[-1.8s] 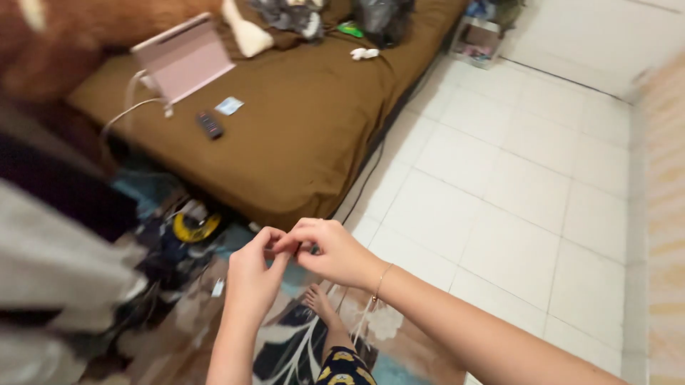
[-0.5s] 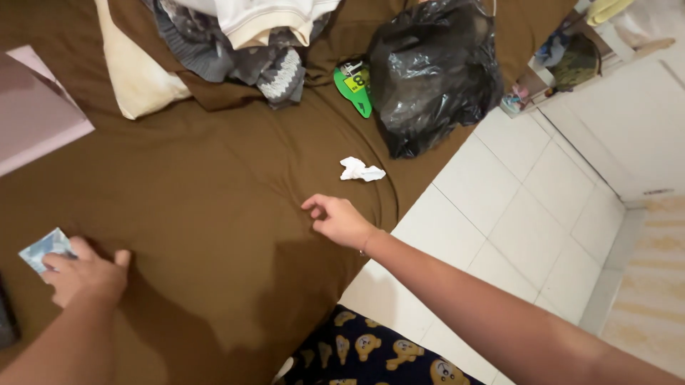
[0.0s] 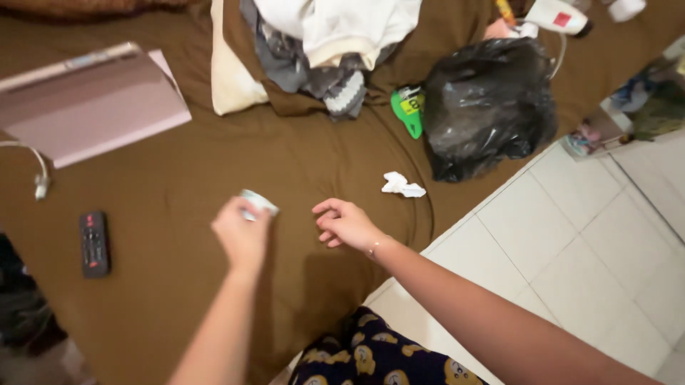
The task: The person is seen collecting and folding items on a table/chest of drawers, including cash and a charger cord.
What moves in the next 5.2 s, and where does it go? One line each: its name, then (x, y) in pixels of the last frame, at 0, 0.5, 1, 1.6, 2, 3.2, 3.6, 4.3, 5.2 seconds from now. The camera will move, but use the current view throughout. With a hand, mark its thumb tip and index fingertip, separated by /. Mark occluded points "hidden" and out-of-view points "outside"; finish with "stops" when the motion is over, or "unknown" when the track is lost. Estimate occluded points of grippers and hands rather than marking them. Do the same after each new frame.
blue-grey banknote: (258, 204) (325, 160) (330, 160) hidden hidden hidden hidden hidden hidden
green cat-shaped hand fan: (408, 109) (408, 109) (381, 122) (304, 167) (130, 283) outside outside hidden hidden
black plastic bag: (488, 107) (488, 107) (488, 107) (460, 182) (444, 237) outside outside hidden hidden
left hand: (263, 209)/(253, 213) (312, 173)/(322, 167) (329, 164)/(322, 174) (253, 181)/(264, 196) (143, 298)/(154, 303) outside unknown
right hand: (321, 222)/(314, 212) (388, 140)/(383, 135) (391, 138)/(392, 134) (272, 185)/(271, 179) (444, 168)/(490, 137) outside outside outside unknown

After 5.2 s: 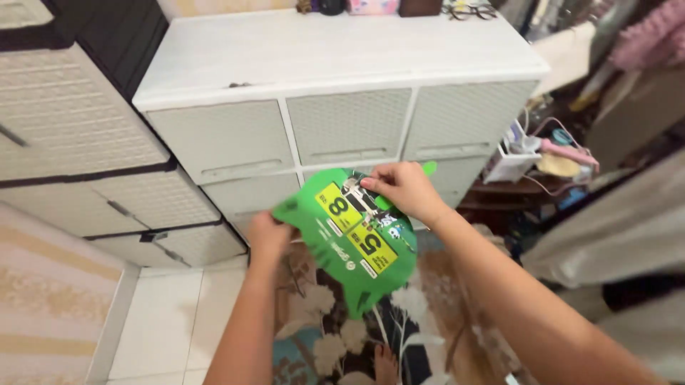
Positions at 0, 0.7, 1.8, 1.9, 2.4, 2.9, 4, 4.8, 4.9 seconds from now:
blue-grey banknote: hidden (171, 73) (153, 73) (150, 69) (156, 63) (152, 66) (152, 53) stops
green cat-shaped hand fan: (354, 231) (194, 12) outside stops
left hand: (300, 216)/(297, 218) (160, 71)/(162, 73) (140, 66)/(148, 70) (138, 64)/(148, 61) (149, 58)/(157, 56) (144, 61)/(153, 56) (144, 48)/(151, 37) (146, 40)/(153, 43) (141, 39)/(149, 42)
right hand: (365, 179)/(365, 183) (269, 46)/(268, 48) (159, 65)/(157, 59) (158, 63)/(152, 56) (158, 62)/(156, 54) (159, 60)/(159, 58) (165, 51)/(167, 55) (154, 52)/(156, 57) (151, 53)/(153, 60)

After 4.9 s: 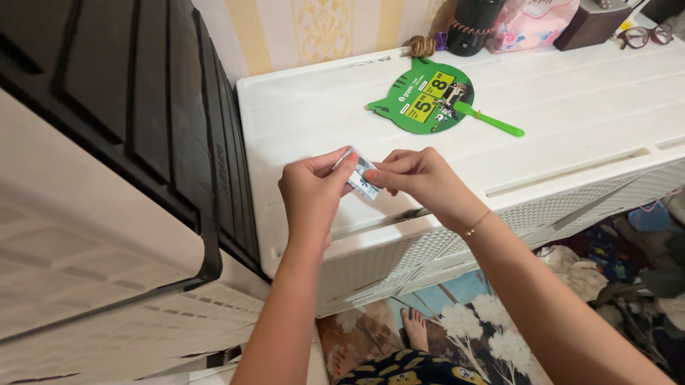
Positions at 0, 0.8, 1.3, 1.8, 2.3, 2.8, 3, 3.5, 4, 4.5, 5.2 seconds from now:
blue-grey banknote: (361, 176) (363, 179) (363, 180) (355, 165) (359, 171) (359, 183) (359, 195) (367, 213) (362, 220) (372, 222) (379, 226)
left hand: (354, 154)/(349, 148) (351, 163)/(348, 155) (353, 170)/(348, 164) (343, 155)/(342, 151) (342, 163)/(344, 158) (350, 187)/(353, 168) (361, 202)/(357, 189) (358, 216)/(365, 210) (347, 223)/(353, 219) (364, 228)/(359, 220) (365, 225)/(368, 218)
right hand: (373, 178)/(364, 180) (378, 177)/(371, 175) (373, 174)/(367, 172) (371, 169)/(366, 159) (374, 177)/(366, 167) (371, 185)/(364, 172) (368, 196)/(363, 186) (380, 214)/(371, 208) (377, 217)/(368, 216) (386, 224)/(387, 213) (401, 220)/(398, 214)

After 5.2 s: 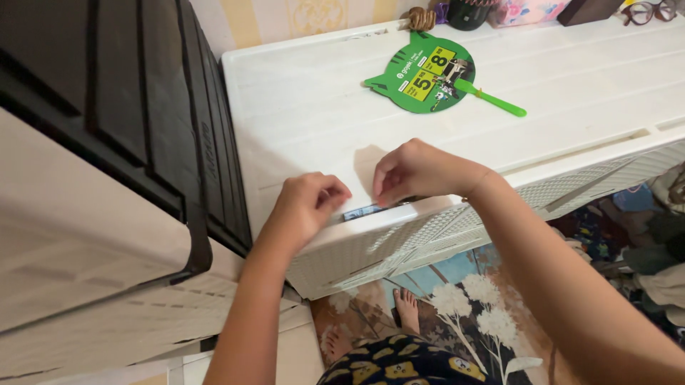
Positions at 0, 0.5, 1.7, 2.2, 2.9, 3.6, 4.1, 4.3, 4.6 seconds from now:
blue-grey banknote: (362, 213) (348, 210) hidden hidden hidden hidden hidden hidden hidden
left hand: (346, 209)/(349, 202) (309, 215)/(324, 206) (633, 220)/(681, 237) outside outside outside outside outside outside
right hand: (384, 204)/(381, 198) (428, 167)/(404, 167) outside outside unknown

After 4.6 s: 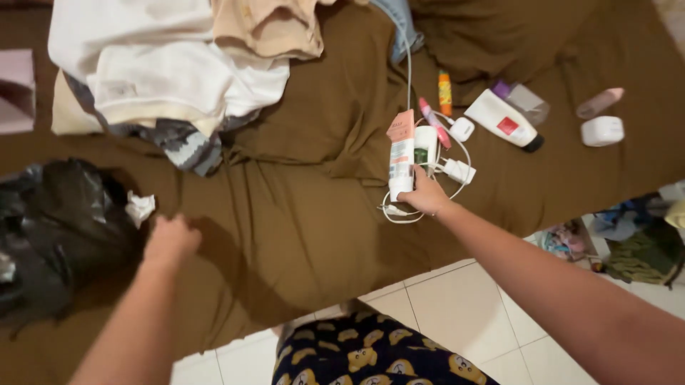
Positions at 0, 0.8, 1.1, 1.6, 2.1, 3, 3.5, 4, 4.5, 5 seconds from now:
peach lotion tube: (401, 155) (428, 155) (326, 121) (306, 150) (326, 183) (314, 163) (276, 160) stops
white earbud case: (461, 129) (461, 129) (461, 129) (461, 129) (461, 129) (461, 129) (468, 140) (466, 89) (357, 83) (401, 84)
white charger cord: (412, 209) (412, 209) (412, 209) (412, 209) (412, 209) (412, 209) (412, 209) (489, 188) (461, 199) (536, 229)
white and green plug-in device: (425, 147) (425, 147) (425, 147) (432, 154) (423, 148) (381, 154) stops
left hand: (193, 230)/(186, 220) (372, 174)/(365, 161) (345, 148)/(343, 135) (327, 163)/(326, 155) (350, 188)/(345, 183) (332, 160)/(325, 178) (289, 201)/(267, 204) (429, 110)/(425, 87) (404, 92)/(377, 45) (418, 63)/(419, 53)
right hand: (399, 194)/(412, 165) (413, 176)/(435, 173) (358, 178)/(356, 162) (419, 160)/(459, 149) (407, 162)/(451, 144) (477, 142)/(476, 143) (459, 163)/(460, 130) (507, 79)/(499, 54) (399, 78)/(389, 102) (453, 95)/(449, 117)

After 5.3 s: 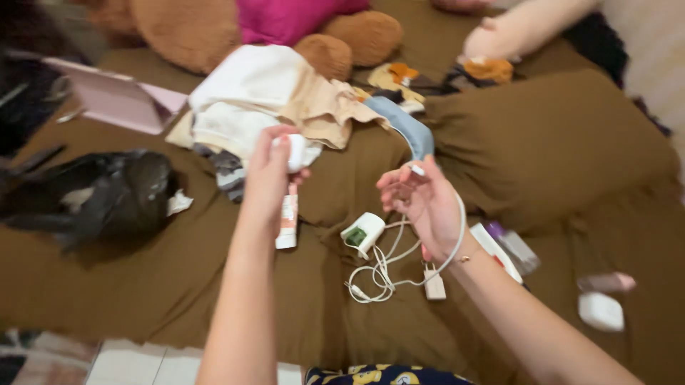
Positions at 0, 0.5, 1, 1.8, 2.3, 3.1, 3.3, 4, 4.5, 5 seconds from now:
white earbud case: (290, 152) (244, 192) (177, 173) (109, 136) (75, 125) (114, 131) (90, 124) (79, 118) (98, 117) (104, 172)
white charger cord: (391, 278) (354, 298) (260, 273) outside stops
white earbud: hidden hidden hidden (56, 115) (56, 115) (135, 122) (163, 93) (117, 112) (121, 113) hidden
left hand: (281, 139)/(291, 135) (241, 176)/(243, 159) (158, 172)/(167, 149) (90, 110)/(125, 118) (64, 102)/(82, 97) (115, 142)/(113, 107) (114, 139)/(111, 103) (103, 139)/(101, 97) (109, 141)/(109, 85) (110, 190)/(121, 161)
right hand: (430, 159)/(407, 184) (326, 169)/(302, 167) (245, 180)/(238, 182) (126, 144)/(149, 123) (102, 135)/(125, 111) (165, 117)/(171, 116) (194, 96)/(196, 88) (135, 118)/(141, 107) (128, 121)/(151, 85) (121, 181)/(130, 159)

